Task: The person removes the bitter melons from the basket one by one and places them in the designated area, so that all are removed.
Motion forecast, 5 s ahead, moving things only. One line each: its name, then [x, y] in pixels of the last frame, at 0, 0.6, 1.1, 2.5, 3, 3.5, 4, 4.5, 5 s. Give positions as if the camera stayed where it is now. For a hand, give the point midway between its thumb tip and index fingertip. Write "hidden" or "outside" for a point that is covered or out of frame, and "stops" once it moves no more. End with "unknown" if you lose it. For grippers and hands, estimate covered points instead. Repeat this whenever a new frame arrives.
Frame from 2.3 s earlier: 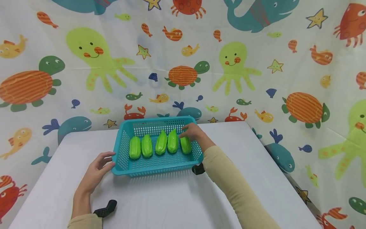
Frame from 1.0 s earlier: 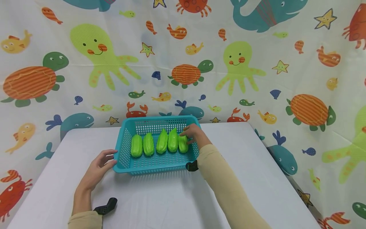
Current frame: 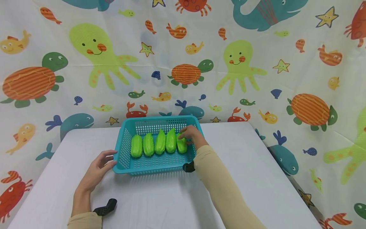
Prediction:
green bitter melon: [181, 144] [182, 144] [181, 144] [181, 140] [181, 139] [182, 136] [184, 130] [197, 120] [207, 121]
right hand: [176, 135] [175, 138] [174, 138] [173, 136] [174, 134] [174, 132] [178, 126] [192, 115] [204, 117]

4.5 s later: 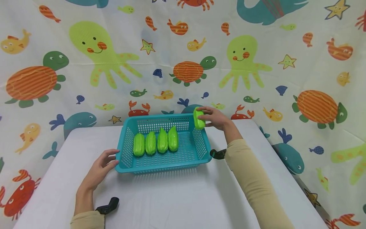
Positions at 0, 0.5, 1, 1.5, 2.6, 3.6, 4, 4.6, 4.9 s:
green bitter melon: [199, 119] [210, 120] [214, 128] [215, 136] [214, 136] stops
right hand: [194, 114] [206, 115] [210, 124] [211, 131] [210, 131] [212, 127] [211, 119] [198, 105] [192, 102]

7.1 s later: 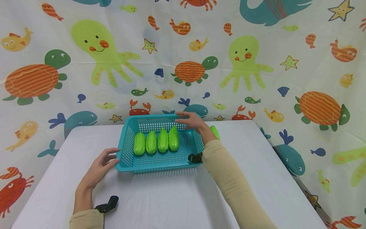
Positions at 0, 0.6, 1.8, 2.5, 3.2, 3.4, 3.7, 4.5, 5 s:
green bitter melon: [174, 139] [174, 139] [174, 139] [174, 141] [173, 141] [174, 141] [174, 141] [178, 138] [177, 131]
right hand: [172, 118] [172, 121] [170, 131] [167, 135] [168, 135] [168, 136] [168, 136] [170, 135] [170, 127]

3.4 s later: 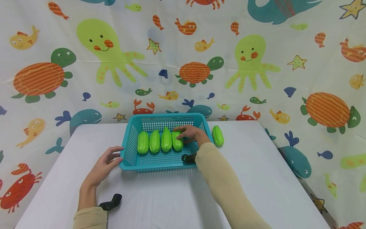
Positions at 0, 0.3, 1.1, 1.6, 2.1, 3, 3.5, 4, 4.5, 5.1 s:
green bitter melon: [177, 141] [178, 140] [181, 138] [180, 131] [192, 124] [221, 125] [229, 130] [230, 135] stops
right hand: [171, 135] [171, 135] [174, 134] [174, 127] [186, 119] [217, 120] [225, 125] [227, 131] [226, 131] [224, 130]

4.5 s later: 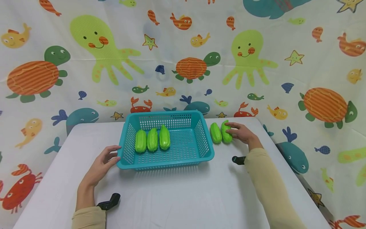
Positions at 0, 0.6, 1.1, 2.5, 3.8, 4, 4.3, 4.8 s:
right hand: [223, 128] [222, 128] [225, 123] [197, 102] [167, 114] [165, 118] [164, 123] [163, 126]

